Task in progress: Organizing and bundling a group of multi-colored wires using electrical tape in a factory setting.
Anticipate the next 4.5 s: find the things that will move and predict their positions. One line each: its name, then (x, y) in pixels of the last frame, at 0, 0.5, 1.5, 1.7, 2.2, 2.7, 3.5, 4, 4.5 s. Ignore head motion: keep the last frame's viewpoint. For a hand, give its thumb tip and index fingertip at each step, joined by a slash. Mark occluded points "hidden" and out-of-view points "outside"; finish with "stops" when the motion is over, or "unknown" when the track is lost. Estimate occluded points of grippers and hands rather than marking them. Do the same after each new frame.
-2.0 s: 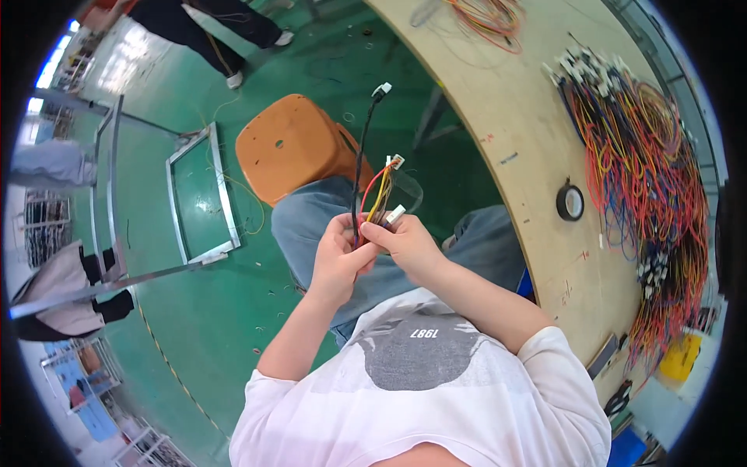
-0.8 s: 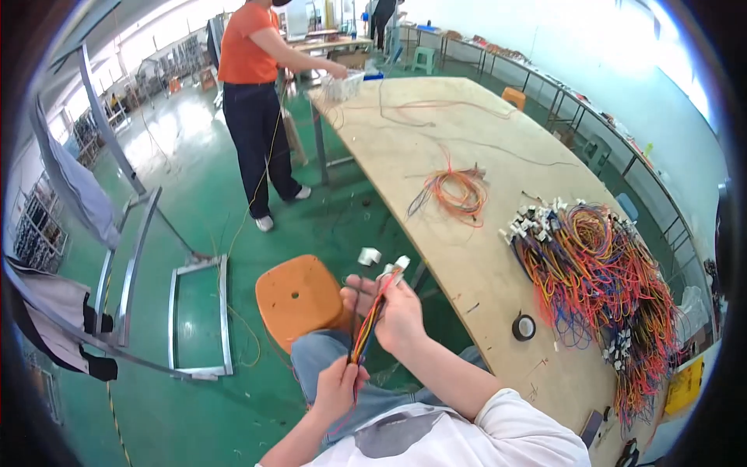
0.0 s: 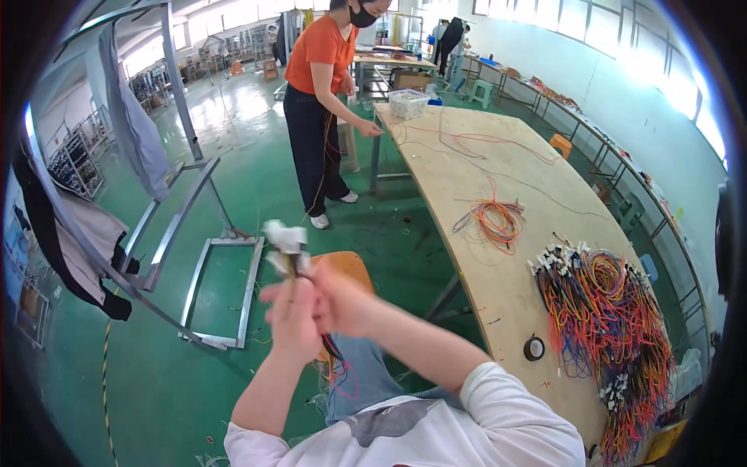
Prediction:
multi-colored wire harness: (313, 315) (291, 348) (195, 345) (184, 335) (279, 342) (250, 341) (304, 306) (362, 346) hidden
left hand: (301, 274)/(314, 292) (253, 370)/(257, 376) (112, 342)/(113, 348) (123, 333)/(134, 336) (283, 324)/(289, 341) (210, 326)/(221, 340) (305, 301)/(313, 305) (330, 313)/(336, 326) (342, 215)/(338, 232)
right hand: (325, 263)/(286, 282) (315, 334)/(339, 344) (319, 348)/(333, 355) (316, 340)/(332, 347) (307, 337)/(325, 335) (350, 316)/(363, 322) (347, 345)/(362, 349) (365, 306)/(371, 309) outside

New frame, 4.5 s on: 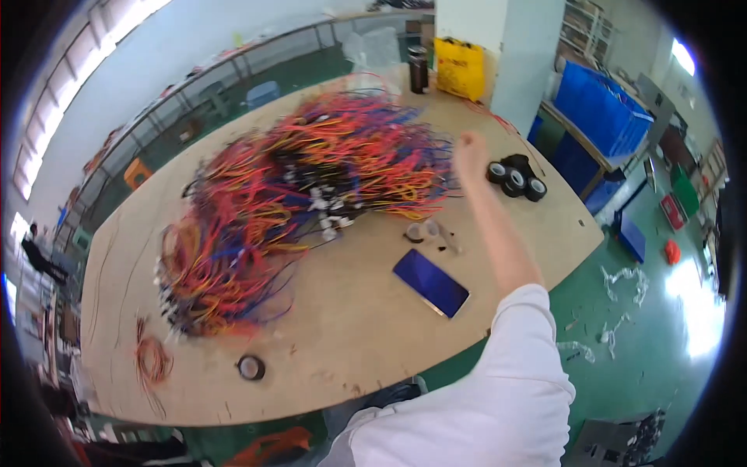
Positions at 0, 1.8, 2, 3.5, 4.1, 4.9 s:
long red wire: (496, 120) hidden (187, 22) (381, 177) (251, 178) (108, 368)

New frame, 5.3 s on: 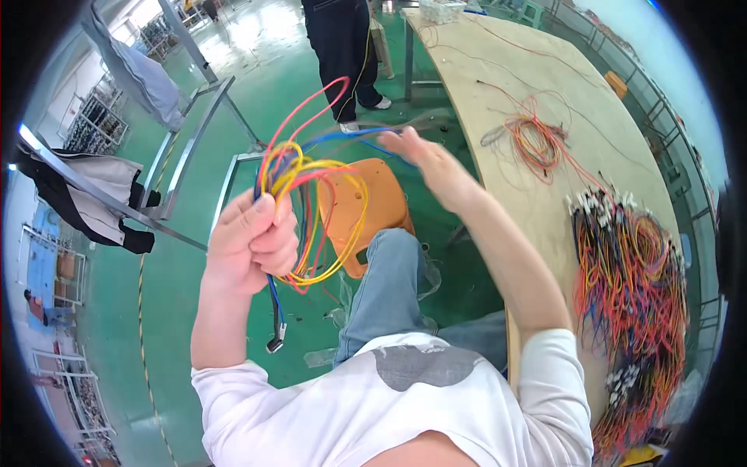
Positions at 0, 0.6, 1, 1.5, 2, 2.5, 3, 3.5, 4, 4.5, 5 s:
multi-colored wire harness: (306, 210) (189, 226) (349, 241) (235, 227) (346, 229) (401, 292) (389, 230) (397, 234) (406, 229) (396, 208) (400, 209)
long red wire: (506, 126) (409, 253) (407, 273) (415, 198) (412, 259) (511, 301) (394, 238) (397, 278) (400, 253) (407, 223) (415, 218)
left hand: (263, 193)/(272, 224) (172, 179)/(182, 190) (352, 209)/(360, 232) (214, 197)/(224, 205) (351, 220)/(349, 230) (401, 310)/(403, 277) (380, 223)/(381, 228) (397, 252)/(398, 234) (398, 259)/(401, 228) (405, 247)/(397, 210) (411, 244)/(405, 213)
right hand: (404, 137)/(385, 141) (455, 258)/(454, 258) (376, 214)/(389, 218) (540, 224)/(539, 231) (406, 214)/(420, 216) (414, 290)/(431, 302) (398, 249)/(397, 224) (406, 300)/(409, 287) (414, 262)/(410, 253) (410, 237)/(420, 235) (420, 225)/(430, 226)

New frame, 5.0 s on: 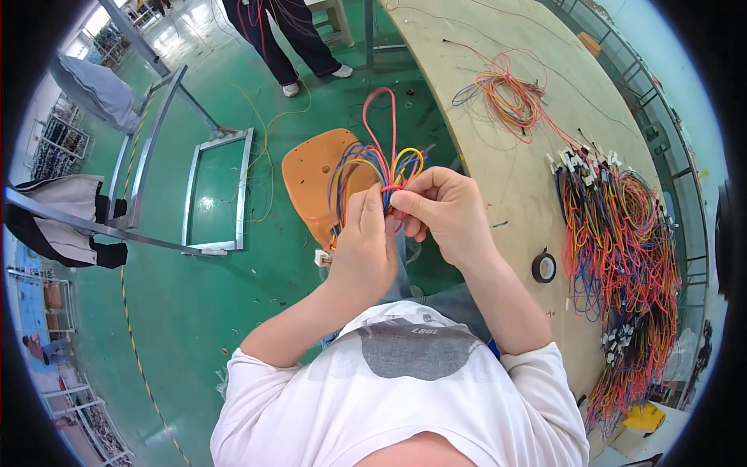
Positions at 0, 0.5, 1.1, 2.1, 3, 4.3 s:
multi-colored wire harness: (373, 181) (375, 187) (400, 169) (379, 227) (430, 226) (443, 247)
long red wire: (392, 189) (409, 194) (417, 157) (382, 163) (417, 183) (502, 179)
left hand: (390, 219)/(380, 184) (412, 227)/(397, 186) (415, 181)/(411, 168) (379, 170)/(382, 188) (416, 156)/(418, 214) (432, 279)/(439, 277)
right hand: (398, 196)/(409, 197) (419, 200)/(423, 199) (433, 162)/(421, 159) (412, 167)/(408, 150) (427, 139)/(434, 143) (520, 249)/(516, 258)

